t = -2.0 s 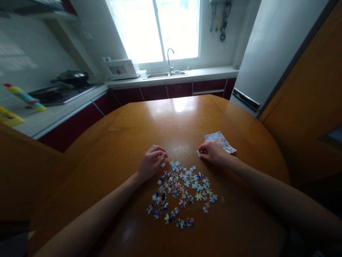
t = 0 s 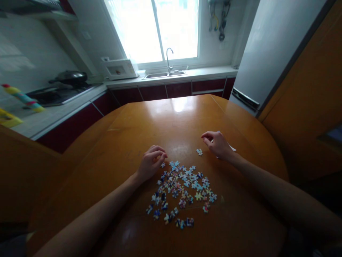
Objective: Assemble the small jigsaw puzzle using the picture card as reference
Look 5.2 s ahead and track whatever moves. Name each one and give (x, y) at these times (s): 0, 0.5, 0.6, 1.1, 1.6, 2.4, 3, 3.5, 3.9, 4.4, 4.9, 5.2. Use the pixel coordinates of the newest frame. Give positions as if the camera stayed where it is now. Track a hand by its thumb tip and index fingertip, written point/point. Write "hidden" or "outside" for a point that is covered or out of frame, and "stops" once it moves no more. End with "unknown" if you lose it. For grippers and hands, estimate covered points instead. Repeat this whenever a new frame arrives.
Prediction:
left hand: (166, 155)/(167, 159) (166, 155)/(167, 159) (166, 155)/(167, 159) (167, 155)/(167, 160) (167, 156)/(168, 160) (167, 156)/(168, 160) (167, 156)/(168, 160) (167, 156)/(168, 160) (167, 156)/(168, 160) (167, 156)/(168, 160) (161, 149)/(163, 155) (157, 147)/(160, 153)
right hand: (204, 139)/(201, 139) (203, 140)/(200, 141) (203, 141)/(200, 141) (202, 141)/(199, 142) (202, 142)/(199, 143) (202, 143)/(198, 143) stops

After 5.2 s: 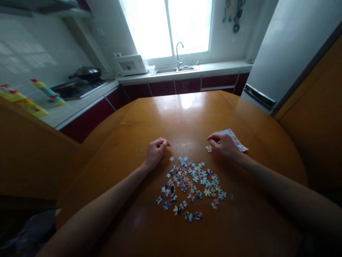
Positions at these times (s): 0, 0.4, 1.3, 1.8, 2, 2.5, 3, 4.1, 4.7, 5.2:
left hand: (166, 141)/(169, 147) (168, 142)/(170, 147) (179, 157)/(183, 155) (180, 157)/(183, 156) (180, 157)/(183, 157) (181, 161)/(184, 161) (178, 160)/(179, 169) (172, 145)/(175, 146) (179, 152)/(182, 153) (178, 151)/(182, 148)

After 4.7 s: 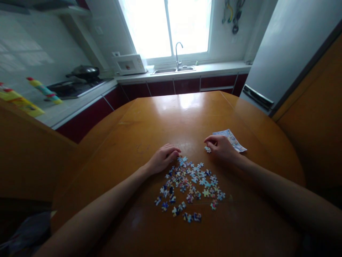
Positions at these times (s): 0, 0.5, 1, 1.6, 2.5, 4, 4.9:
light blue puzzle piece: (180, 159) (180, 159) (180, 159) (180, 160) (189, 155) (188, 153) (179, 146)
left hand: (178, 153)/(181, 153) (177, 151)/(181, 148) (173, 154)/(180, 156) (177, 156)/(182, 161) (182, 163)/(190, 159) (182, 164)/(191, 157) (177, 149)/(182, 148)
right hand: (208, 143)/(204, 144) (208, 143)/(204, 144) (207, 143)/(204, 144) (207, 144)/(204, 144) (204, 147)/(200, 147) (196, 160)/(188, 158) (202, 146)/(197, 147)

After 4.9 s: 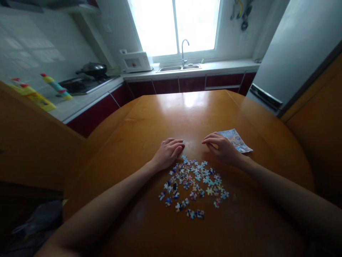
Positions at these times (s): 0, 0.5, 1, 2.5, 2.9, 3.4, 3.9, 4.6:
light blue puzzle piece: hidden hidden hidden hidden hidden (207, 181) (212, 141) (211, 144)
left hand: (182, 147)/(186, 146) (182, 148)/(185, 143) (188, 198)/(189, 195) (176, 144)/(178, 145) stops
right hand: (207, 144)/(201, 145) (212, 139)/(207, 141) (213, 139)/(208, 141) (211, 156)/(211, 159) (211, 184)/(214, 183) (213, 181)/(211, 181) (214, 141)/(211, 141) (213, 142)/(210, 143)

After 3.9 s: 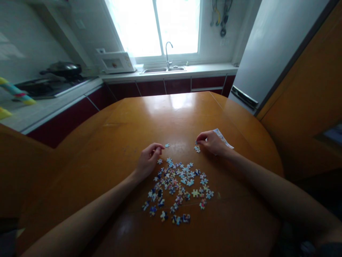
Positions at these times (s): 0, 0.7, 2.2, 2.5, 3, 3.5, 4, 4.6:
right hand: (198, 142)/(196, 143) (198, 144)/(196, 145) (199, 153)/(201, 151) (199, 152)/(203, 152) (196, 150)/(192, 147) (190, 165)/(188, 167) (191, 162)/(189, 163) (190, 165)/(188, 167)

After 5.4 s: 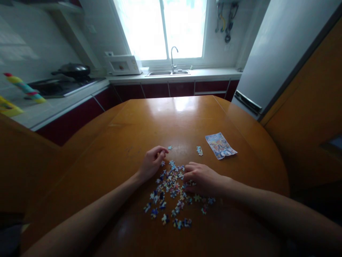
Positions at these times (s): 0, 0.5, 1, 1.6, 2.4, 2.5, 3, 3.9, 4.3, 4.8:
light blue puzzle piece: (186, 183) (186, 183) (184, 167) (170, 156) (174, 157) (174, 157) (174, 157) (174, 157) (174, 157) hidden
light blue puzzle piece: (192, 186) (192, 186) (192, 186) (192, 186) (192, 186) (192, 186) (192, 186) (192, 186) (192, 185) (189, 158)
left hand: (165, 151)/(168, 154) (165, 151)/(168, 154) (180, 169)/(179, 165) (172, 157)/(172, 156) (169, 153)/(171, 155) (170, 154)/(172, 160) (173, 158)/(174, 163) (171, 156)/(172, 163) (171, 155)/(172, 163) (178, 164)/(179, 156)
right hand: (185, 191)/(187, 187) (187, 187)/(188, 189) (186, 168)/(183, 167) (192, 156)/(189, 155) (194, 154)/(190, 155) (194, 155)/(190, 155) (193, 156)/(190, 157) (195, 187)/(194, 188) (195, 189)/(192, 192) (190, 158)/(189, 158)

